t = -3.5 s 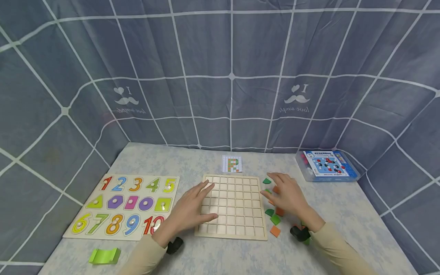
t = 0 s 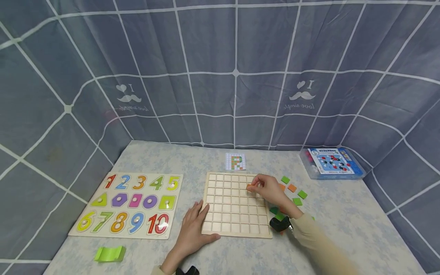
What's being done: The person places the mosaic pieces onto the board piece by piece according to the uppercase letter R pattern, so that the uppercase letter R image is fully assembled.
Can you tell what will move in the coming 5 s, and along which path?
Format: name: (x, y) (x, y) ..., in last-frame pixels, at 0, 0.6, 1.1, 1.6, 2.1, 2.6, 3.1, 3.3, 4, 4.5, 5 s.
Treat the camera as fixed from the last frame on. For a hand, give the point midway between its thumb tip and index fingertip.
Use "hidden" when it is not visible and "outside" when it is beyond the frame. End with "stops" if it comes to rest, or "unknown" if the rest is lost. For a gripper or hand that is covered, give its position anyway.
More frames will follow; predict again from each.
orange square mosaic tile: (250, 187) (229, 184) stops
right hand: (248, 189) (227, 184) (225, 184) (225, 185) (228, 181) (248, 174) (263, 177) (265, 180) (268, 189) (269, 191) (270, 192)

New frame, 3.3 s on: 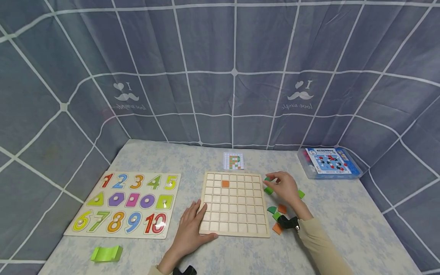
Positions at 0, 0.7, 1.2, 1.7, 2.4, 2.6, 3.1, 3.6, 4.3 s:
green square mosaic tile: (268, 190) (268, 190) (268, 190) (269, 190) (269, 191) (265, 187) (237, 185) (224, 189) (224, 191)
right hand: (263, 180) (266, 188) (267, 191) (268, 192) (266, 192) (262, 189) (235, 187) (223, 191) (222, 192)

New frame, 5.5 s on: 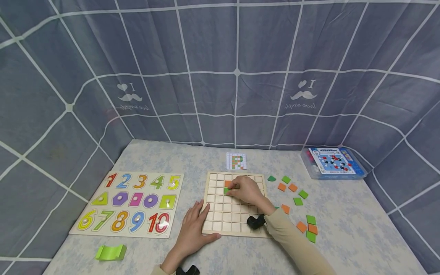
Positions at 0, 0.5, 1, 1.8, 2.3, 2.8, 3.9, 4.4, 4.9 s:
orange square mosaic tile: (282, 187) (282, 187) (281, 187) (281, 187) (281, 187) (281, 186) (243, 192) (227, 198) (226, 198)
right hand: (226, 192) (242, 183) (269, 180) (280, 186) (280, 188) (280, 187) (241, 193) (226, 199) (226, 199)

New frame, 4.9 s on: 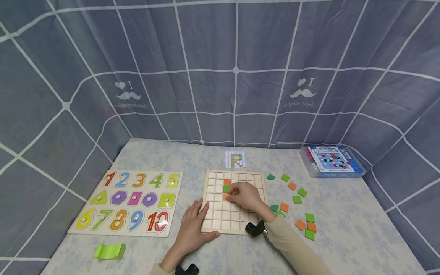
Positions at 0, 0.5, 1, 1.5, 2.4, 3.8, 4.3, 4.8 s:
green square mosaic tile: (285, 178) (285, 178) (285, 178) (285, 178) (285, 178) (285, 177) (260, 184) (231, 200)
right hand: (225, 198) (225, 198) (225, 199) (243, 184) (280, 174) (282, 178) (258, 186) (230, 201)

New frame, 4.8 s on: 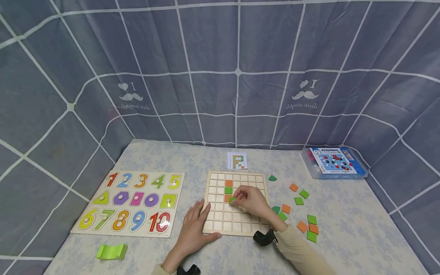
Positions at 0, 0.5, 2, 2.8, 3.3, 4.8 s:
right hand: (231, 202) (226, 207) (247, 190) (283, 178) (287, 181) (283, 188)

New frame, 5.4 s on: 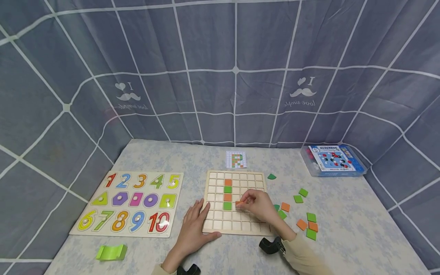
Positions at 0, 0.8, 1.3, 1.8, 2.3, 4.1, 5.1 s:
orange square mosaic tile: (239, 204) (226, 214) stops
right hand: (238, 206) (224, 215) (225, 216) (225, 216) (240, 203) (300, 190) (302, 193)

